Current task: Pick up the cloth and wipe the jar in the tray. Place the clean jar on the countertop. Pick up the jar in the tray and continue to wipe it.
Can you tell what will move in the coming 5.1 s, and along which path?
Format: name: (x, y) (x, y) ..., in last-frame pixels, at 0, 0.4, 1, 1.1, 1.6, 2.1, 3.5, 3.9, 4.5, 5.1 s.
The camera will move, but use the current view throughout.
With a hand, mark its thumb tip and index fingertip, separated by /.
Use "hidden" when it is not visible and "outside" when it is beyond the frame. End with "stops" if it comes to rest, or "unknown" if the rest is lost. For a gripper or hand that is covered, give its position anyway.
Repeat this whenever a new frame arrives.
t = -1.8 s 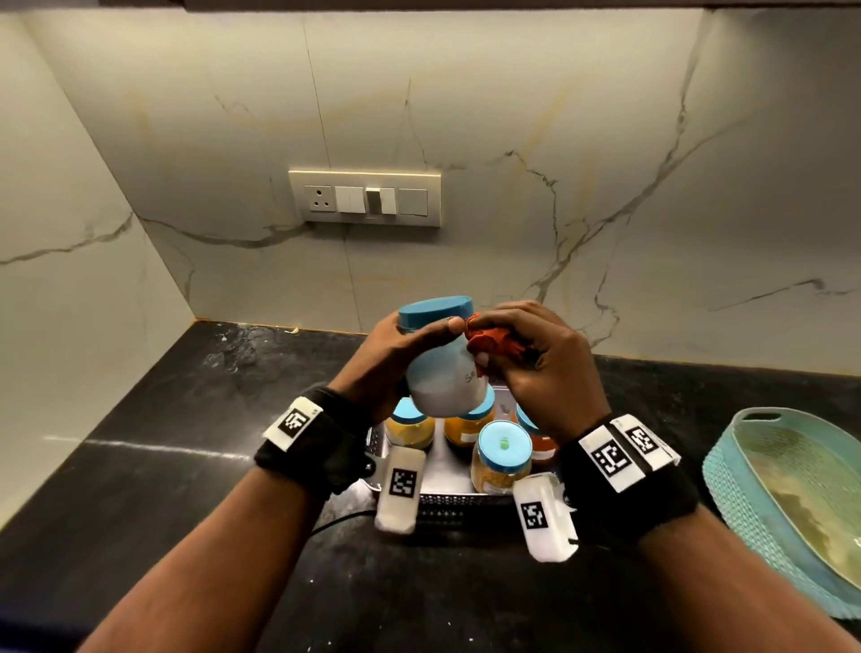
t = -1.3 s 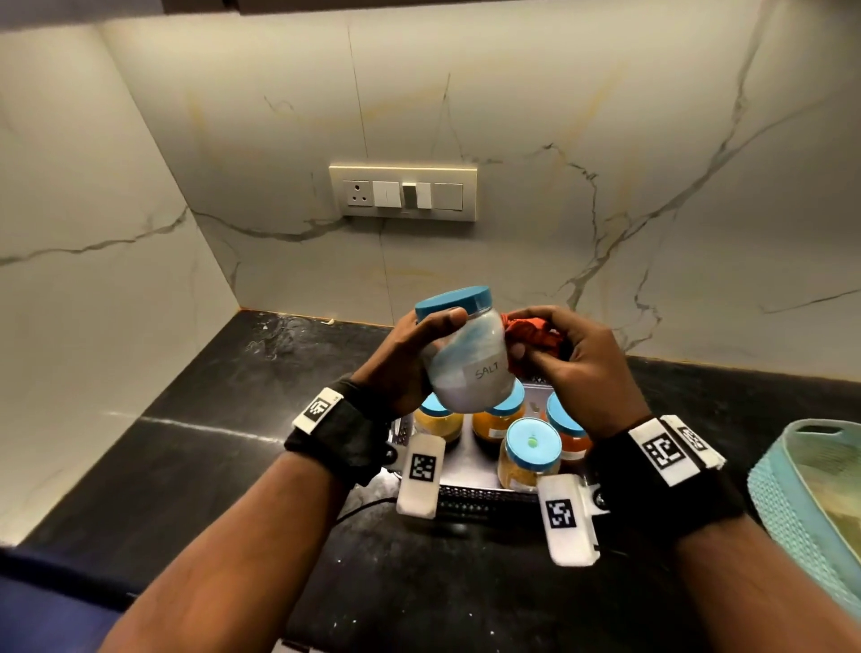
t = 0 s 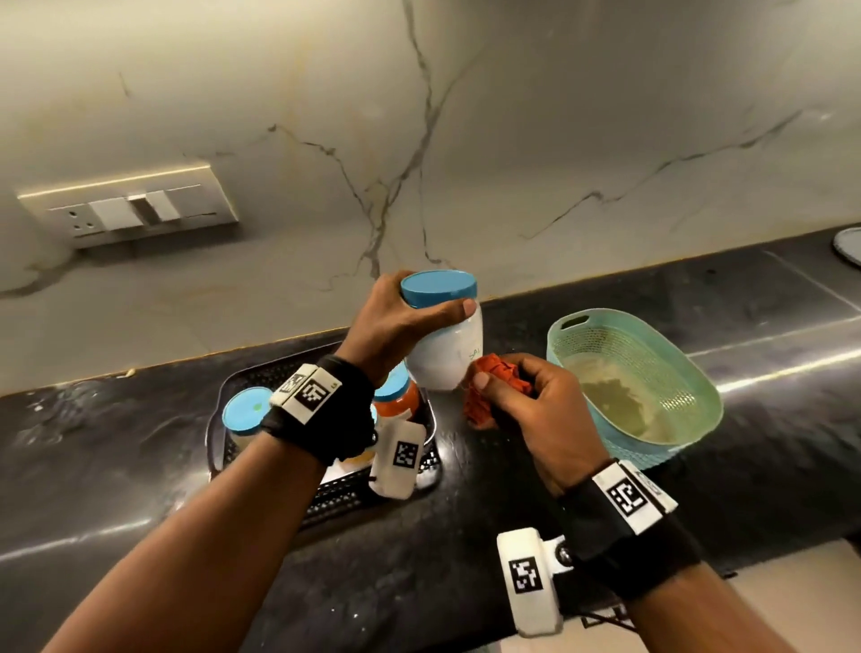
white salt jar with blue lid: (441, 330) (314, 362) (20, 537) (16, 538) (22, 537) (13, 541) stops
crumpled red-orange cloth: (492, 388) (330, 432) (184, 498) (160, 517) (154, 528) (248, 453) (410, 375) (343, 372) (250, 399) (247, 376)
blue-lidded jar of brown spice: (343, 431) (343, 431) (343, 431) (343, 431) (343, 431) (343, 431) (325, 411) (286, 425) (244, 439) (227, 412)
left hand: (468, 304)/(453, 287) (331, 333)/(293, 334) (32, 532)/outside (22, 538)/outside (19, 551)/outside outside/(35, 447) (358, 419)/(297, 392) (326, 445)/(279, 390) (289, 460)/(253, 391) (272, 440)/(239, 371)
right hand: (477, 378)/(480, 371) (318, 460)/(307, 422) (174, 535)/(156, 499) (153, 550)/(137, 515) (145, 552)/(138, 517) (233, 464)/(232, 443) (405, 389)/(401, 360) (334, 390)/(329, 351) (249, 417)/(236, 388) (269, 393)/(235, 369)

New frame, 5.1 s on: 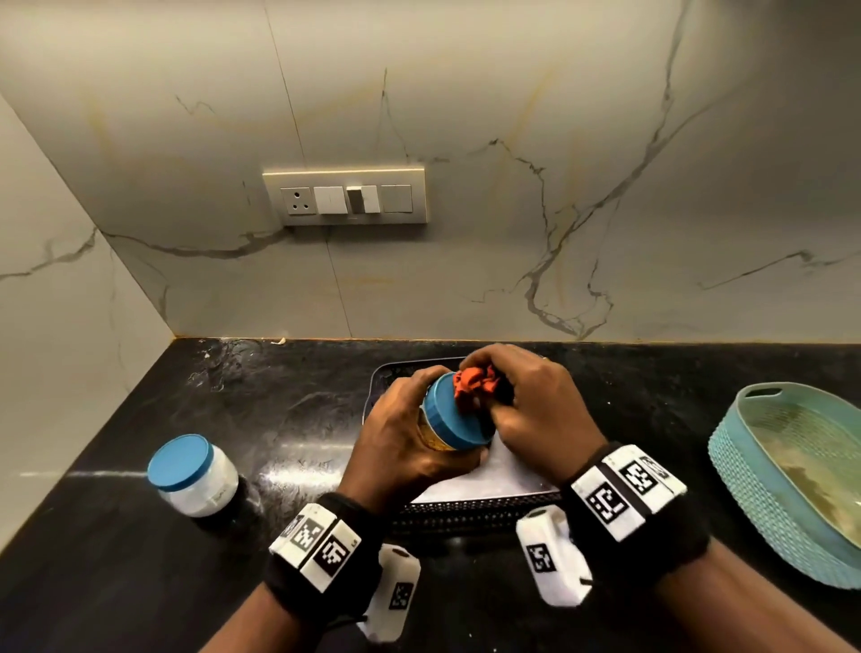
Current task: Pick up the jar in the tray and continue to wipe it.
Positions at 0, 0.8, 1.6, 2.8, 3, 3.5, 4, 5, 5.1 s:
crumpled red-orange cloth: (475, 384) (471, 395) (475, 381) (506, 399) (493, 375) (507, 390) (534, 394) (526, 387) (522, 396)
blue-lidded jar of brown spice: (449, 415) (452, 399) (462, 425) (462, 409) (476, 419) (470, 417) (463, 406) (474, 431) (474, 428)
left hand: (487, 453)/(458, 375) (492, 440)/(469, 360) (499, 465)/(474, 388) (497, 454)/(471, 373) (504, 461)/(485, 381) (497, 464)/(470, 376) (499, 449)/(464, 374) (510, 465)/(474, 392) (515, 468)/(477, 390)
right hand: (492, 405)/(465, 374) (501, 413)/(465, 373) (491, 392)/(459, 364) (527, 414)/(488, 390) (513, 391)/(472, 368) (526, 404)/(485, 380) (538, 405)/(514, 388) (510, 406)/(507, 375) (511, 413)/(507, 387)

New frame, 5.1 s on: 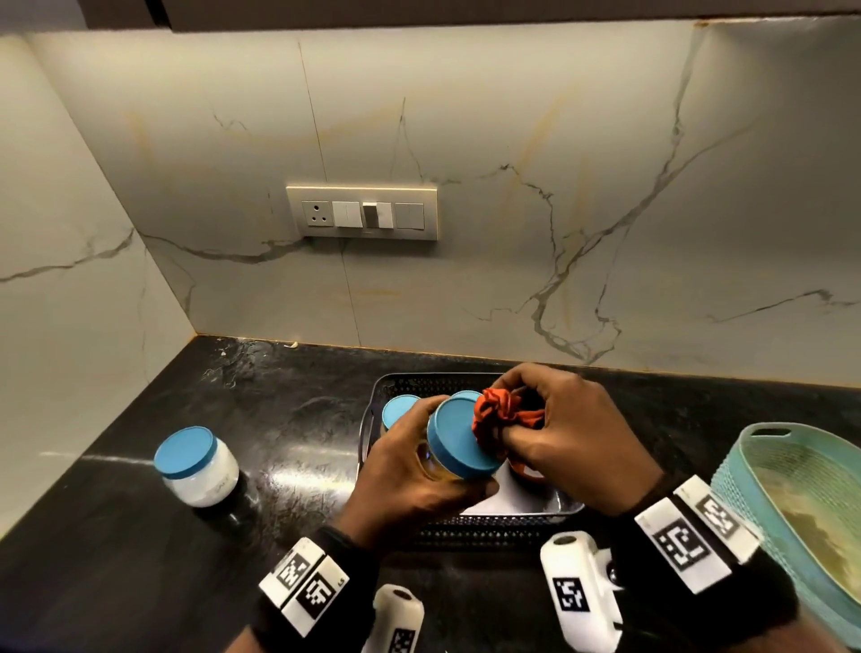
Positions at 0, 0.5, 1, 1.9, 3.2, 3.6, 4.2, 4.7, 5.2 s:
crumpled red-orange cloth: (503, 412) (483, 409) (480, 472) (520, 361) (492, 446) (485, 467) (481, 436) (511, 429) (583, 406)
blue-lidded jar of brown spice: (457, 440) (469, 454) (446, 440) (457, 442) (458, 451) (456, 440) (463, 437) (487, 438) (513, 413)
left hand: (493, 483)/(464, 404) (500, 497)/(478, 410) (476, 492)/(457, 402) (487, 484)/(460, 407) (492, 494)/(474, 414) (500, 488)/(486, 410) (509, 479)/(493, 413) (530, 480)/(509, 404) (531, 407)/(513, 383)
right hand: (492, 429)/(489, 403) (492, 421)/(472, 395) (490, 471)/(462, 453) (516, 376)/(506, 339) (504, 445)/(478, 425) (492, 460)/(463, 451) (492, 448)/(467, 432) (524, 443)/(495, 419) (562, 422)/(562, 387)

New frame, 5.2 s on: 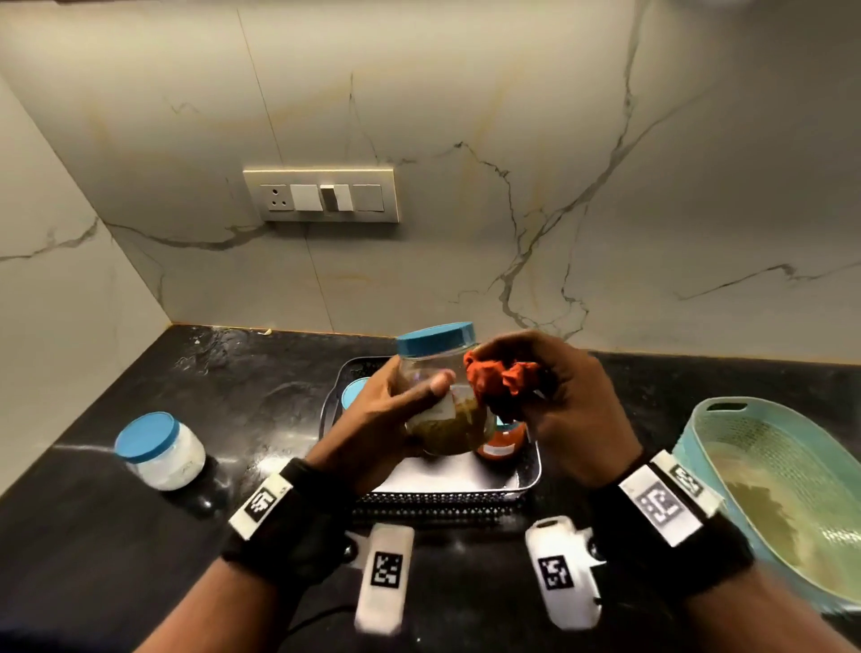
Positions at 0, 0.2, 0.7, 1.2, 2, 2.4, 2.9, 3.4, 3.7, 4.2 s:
crumpled red-orange cloth: (500, 380) (515, 369) (500, 346) (470, 343) (401, 339) (357, 356) (341, 341) (333, 320) (321, 350) (338, 345)
blue-lidded jar of brown spice: (441, 389) (449, 389) (466, 385) (427, 372) (369, 367) (331, 348) (312, 345) (325, 355) (305, 345) (314, 339)
left hand: (448, 382)/(449, 361) (458, 392)/(463, 355) (480, 367)/(466, 344) (428, 347)/(432, 334) (383, 344)/(388, 332) (335, 319)/(362, 317) (315, 324)/(339, 315) (313, 325)/(342, 330) (302, 318)/(335, 315) (285, 309)/(354, 319)
right hand: (482, 396)/(478, 361) (493, 384)/(495, 345) (507, 354)/(495, 318) (478, 352)/(462, 316) (412, 364)/(398, 316) (362, 397)/(347, 377) (354, 374)/(338, 361) (343, 352)/(328, 346) (333, 379)/(315, 378) (348, 378)/(332, 363)

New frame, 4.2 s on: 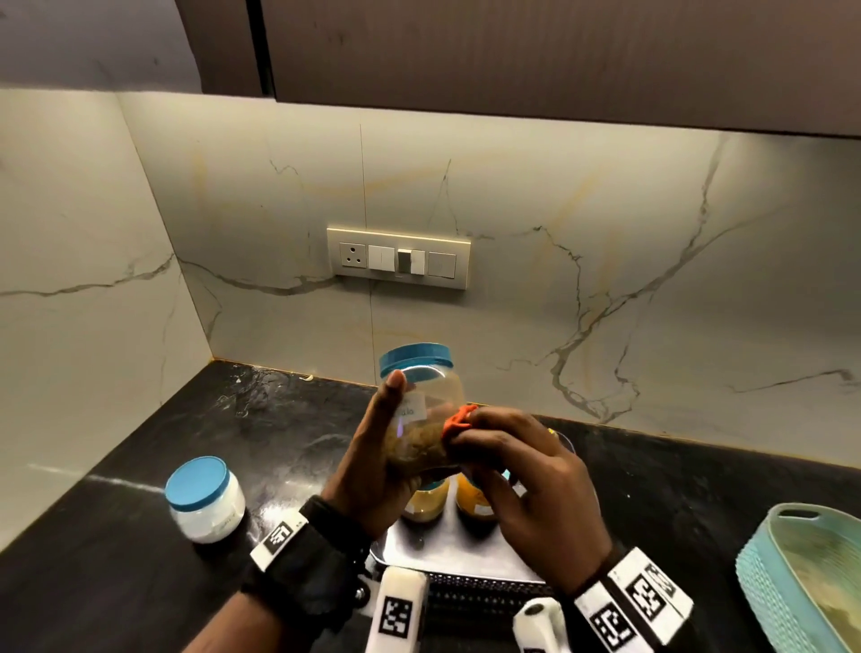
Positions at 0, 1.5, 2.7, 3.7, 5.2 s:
crumpled red-orange cloth: (460, 421) (487, 383) (458, 430) (481, 411) (498, 411)
blue-lidded jar of brown spice: (422, 408) (444, 419) (430, 405) (442, 411) (449, 418)
left hand: (412, 379)/(452, 389) (447, 392)/(460, 380) (442, 379)/(455, 382) (419, 384)/(446, 385) (457, 390)/(478, 380)
right hand: (467, 457)/(454, 439) (486, 400)/(475, 376) (467, 461)/(445, 448) (493, 447)/(471, 413) (494, 440)/(488, 398)

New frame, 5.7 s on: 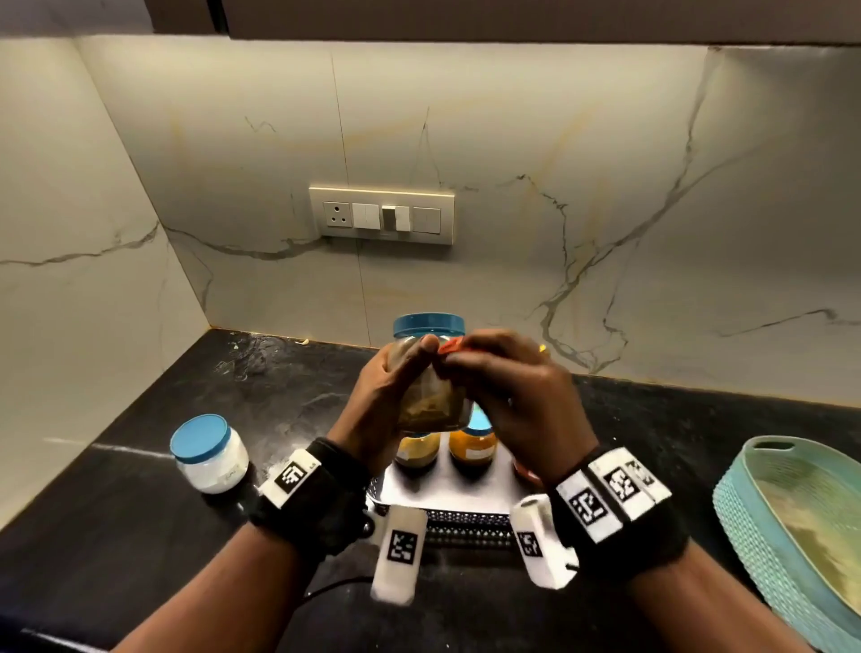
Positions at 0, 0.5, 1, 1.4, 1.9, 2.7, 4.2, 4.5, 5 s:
crumpled red-orange cloth: (451, 347) (462, 336) (463, 333) (439, 369) (461, 343) (436, 384) (426, 346) (366, 361) (298, 444)
blue-lidded jar of brown spice: (430, 373) (432, 367) (430, 367) (423, 348) (432, 350) (425, 361) (367, 354) (337, 388) (282, 394)
left hand: (441, 342)/(445, 348) (436, 334)/(443, 340) (430, 329)/(437, 344) (404, 314)/(427, 329) (435, 318)/(442, 331) (419, 336)/(428, 337) (353, 335)/(395, 325) (332, 355)/(331, 335) (283, 356)/(286, 362)
right hand: (462, 377)/(445, 356) (468, 355)/(455, 330) (465, 355)/(451, 332) (455, 399)/(434, 383) (471, 367)/(455, 341) (450, 410)/(426, 407) (429, 374)/(422, 339) (378, 394)/(362, 368) (315, 474)/(289, 465)

